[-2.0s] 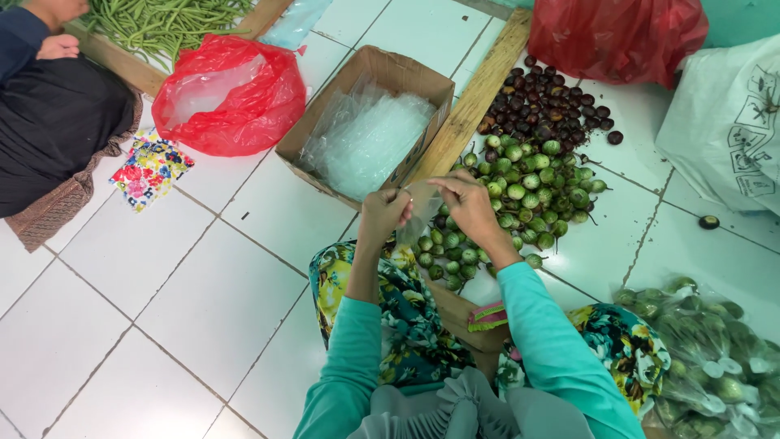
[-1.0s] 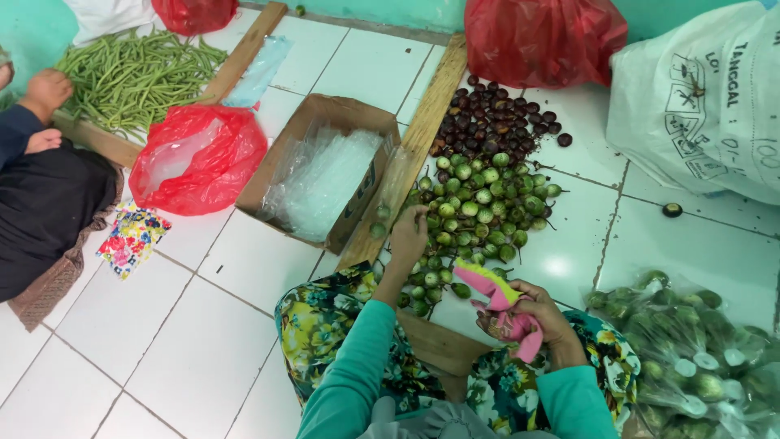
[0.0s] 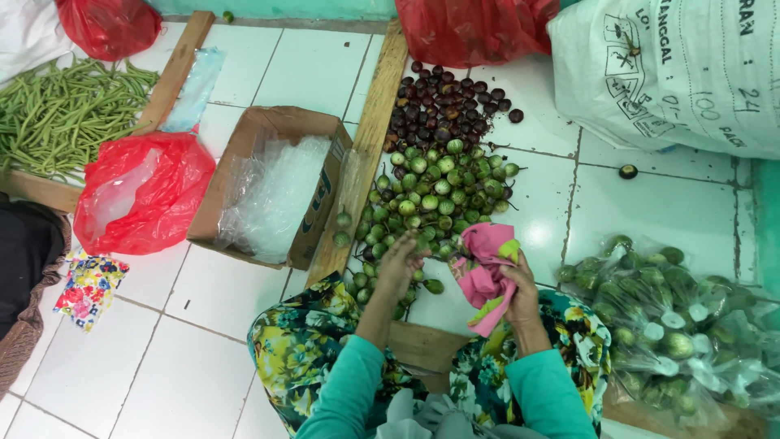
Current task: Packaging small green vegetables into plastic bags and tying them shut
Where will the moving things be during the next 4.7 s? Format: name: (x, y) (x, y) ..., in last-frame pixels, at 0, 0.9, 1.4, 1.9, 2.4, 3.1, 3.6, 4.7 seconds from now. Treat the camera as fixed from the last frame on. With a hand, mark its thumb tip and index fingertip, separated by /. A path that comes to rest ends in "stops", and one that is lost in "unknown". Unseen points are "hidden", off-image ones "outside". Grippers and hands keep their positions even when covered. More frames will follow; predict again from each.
clear plastic bag with green eggplants: (347, 205) (347, 205) (347, 205) (347, 205) (362, 187) (340, 229) (330, 253) (294, 292)
pink cloth with yellow trim: (486, 271) (470, 326) (484, 330) (455, 314) stops
small round green eggplant: (411, 241) (464, 320) (427, 316) (436, 288) (441, 287) (441, 285) (332, 249) hidden
left hand: (415, 241)/(416, 234) (465, 303)/(460, 281) (428, 302)/(424, 283) (426, 271)/(432, 260) (370, 174)/(376, 148) (340, 220)/(339, 221) (343, 255)/(340, 253) (295, 266)/(296, 261)
right hand: (501, 269)/(504, 241) (464, 291)/(459, 292) (467, 304)/(489, 320) (446, 288)/(441, 276) (453, 280)/(446, 279) (455, 279)/(452, 280) (345, 241)/(347, 243) (316, 274)/(325, 263)

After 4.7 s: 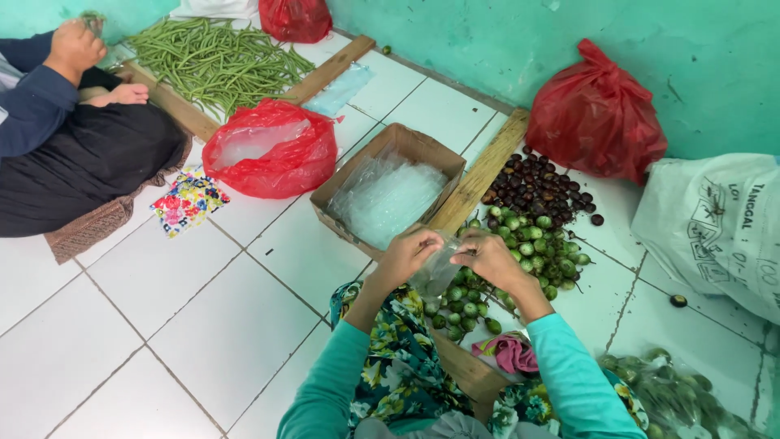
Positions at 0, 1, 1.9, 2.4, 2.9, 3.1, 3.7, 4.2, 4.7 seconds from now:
clear plastic bag with green eggplants: (435, 266) (479, 279) (485, 306) (480, 308) (472, 317) (464, 318) (464, 316) (456, 321) (459, 333)
left hand: (439, 247)/(441, 244) (475, 329)/(498, 312) (480, 350)/(473, 359) (479, 338)/(472, 351) (479, 343)/(461, 358) (472, 339)/(458, 356) (457, 320)/(462, 343) (457, 329)/(459, 349) (458, 342)/(442, 362)
right hand: (447, 261)/(454, 256) (495, 262)/(502, 257) (518, 295)/(522, 295) (521, 294)/(524, 291) (485, 289)/(489, 291) (510, 275)/(515, 251) (491, 275)/(491, 274) (482, 296)/(479, 297) (449, 339)/(446, 325)

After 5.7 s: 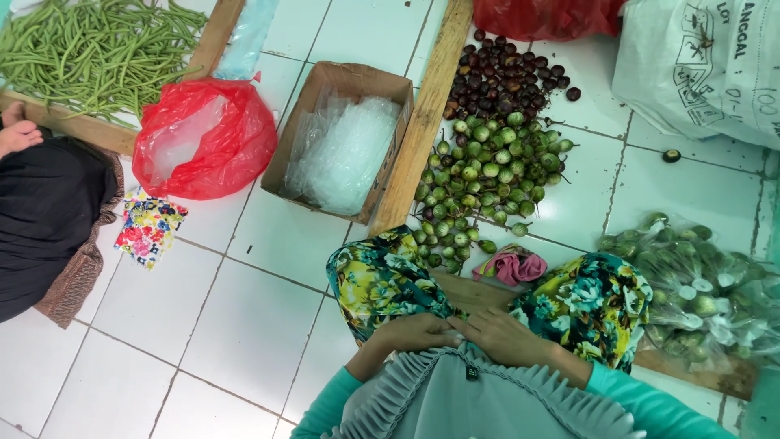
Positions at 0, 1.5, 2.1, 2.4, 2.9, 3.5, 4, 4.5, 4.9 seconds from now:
clear plastic bag with green eggplants: (451, 332) (467, 282) (462, 283) (465, 285) (457, 286) (458, 284) (459, 285) (488, 284) (642, 304)
left hand: (460, 343)/(438, 345) (469, 274)/(476, 262) (464, 279)/(458, 275) (469, 282)/(463, 277) (455, 274)/(455, 275) (453, 282)/(458, 271) (454, 278)/(457, 270) (487, 273)/(488, 274) (642, 287)/(647, 287)
right hand: (472, 335)/(450, 318) (471, 271)/(469, 274) (466, 280)/(465, 275) (467, 280)/(464, 276) (465, 280)/(462, 253) (457, 278)/(460, 272) (459, 277)/(458, 268) (490, 280)/(488, 271) (646, 297)/(659, 285)

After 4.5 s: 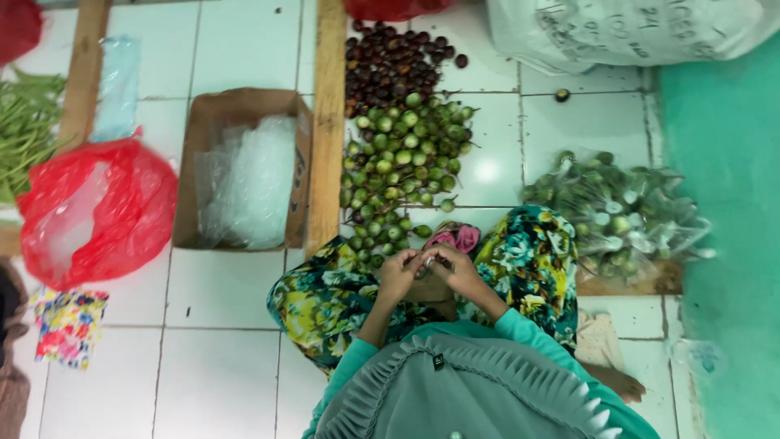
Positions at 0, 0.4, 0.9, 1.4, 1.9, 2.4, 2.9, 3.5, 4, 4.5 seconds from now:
clear plastic bag with green eggplants: (427, 268) (560, 246) (645, 232) (611, 220) hidden hidden hidden hidden hidden hidden
pink cloth with yellow trim: (453, 239) (453, 239) (453, 239) (453, 239) (432, 250) (425, 250) (444, 244) stops
left hand: (425, 257)/(426, 258) (555, 229)/(560, 228) (622, 244)/(645, 221) (581, 243)/(597, 228) (434, 266)/(437, 252) (418, 268)/(418, 254) (388, 254)/(390, 244) (275, 212)/(265, 206) (278, 218)/(251, 207) (265, 211)/(261, 212)
right hand: (426, 265)/(421, 257) (560, 238)/(568, 223) (660, 226)/(669, 220) (620, 250)/(629, 229) (440, 248)/(440, 233) (441, 239)/(437, 235) (397, 240)/(391, 234) (291, 218)/(294, 214) (285, 217)/(296, 218) (294, 205)/(273, 196)

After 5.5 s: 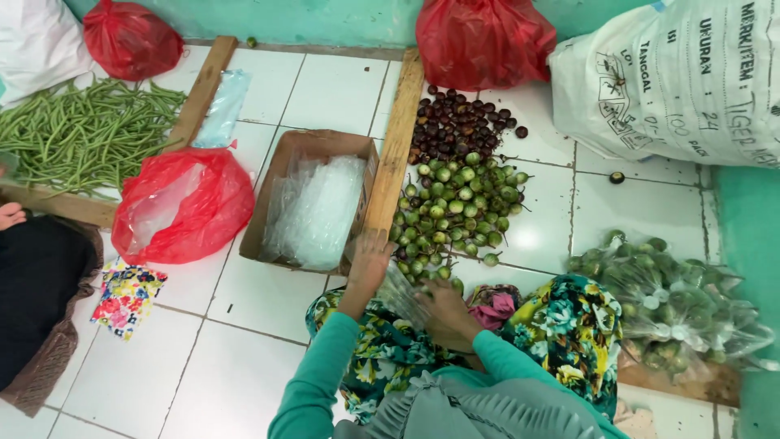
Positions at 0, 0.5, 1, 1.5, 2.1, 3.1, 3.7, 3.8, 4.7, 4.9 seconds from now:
pink cloth with yellow trim: (492, 307) (484, 306) (556, 289) (554, 282) (522, 268) (450, 284) (496, 310) (498, 303) (494, 286) (494, 286)
small round green eggplant: hidden hidden hidden (458, 168) (474, 269) (437, 305) (426, 336) (415, 331) (475, 313) (459, 315)
left hand: (383, 258)/(389, 246) (445, 242)/(447, 235) (468, 179)/(467, 172) (465, 179)/(470, 170) (478, 283)/(465, 264) (436, 301)/(440, 299) (418, 330)/(428, 333) (410, 323)/(417, 324) (418, 309)/(420, 312) (419, 318)/(424, 321)
right hand: (415, 292)/(420, 279) (491, 312)/(486, 301) (566, 299)/(552, 282) (566, 288)/(546, 276) (527, 263)/(519, 271) (435, 297)/(434, 291) (516, 297)/(527, 304) (510, 313)/(511, 297) (472, 324)/(473, 303) (459, 324)/(457, 305)

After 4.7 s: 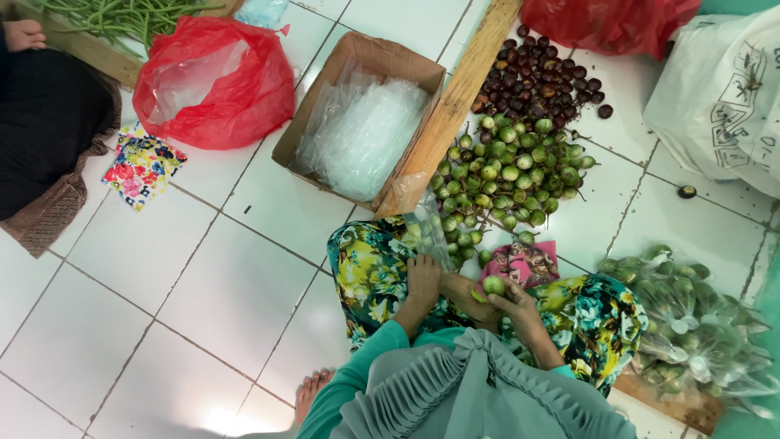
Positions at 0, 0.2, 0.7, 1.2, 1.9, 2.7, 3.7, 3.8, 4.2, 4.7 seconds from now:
clear plastic bag: (422, 226) (423, 221) (425, 220) (432, 232) (463, 275) (466, 276) (455, 273) (458, 276) (463, 288) (436, 235)
small round green eggplant: (494, 285) (477, 283) (491, 279) (489, 271) (496, 265) (466, 286) (465, 290) (465, 291) (465, 292) (440, 235)
left hand: (432, 263)/(433, 268) (428, 272)/(433, 276) (431, 264)/(431, 269) (447, 263)/(445, 261) (467, 280)/(451, 279) (456, 271)/(457, 262) (462, 278)/(462, 279) (462, 277)/(462, 276) (456, 282)/(455, 281) (424, 231)/(426, 229)
right hand: (489, 296)/(494, 275) (474, 292)/(478, 272) (493, 284)/(492, 274) (485, 282)/(485, 259) (495, 278)/(495, 249) (464, 299)/(468, 274) (455, 292)/(462, 281) (463, 292)/(465, 284) (476, 295)/(465, 280) (509, 265)/(502, 252)

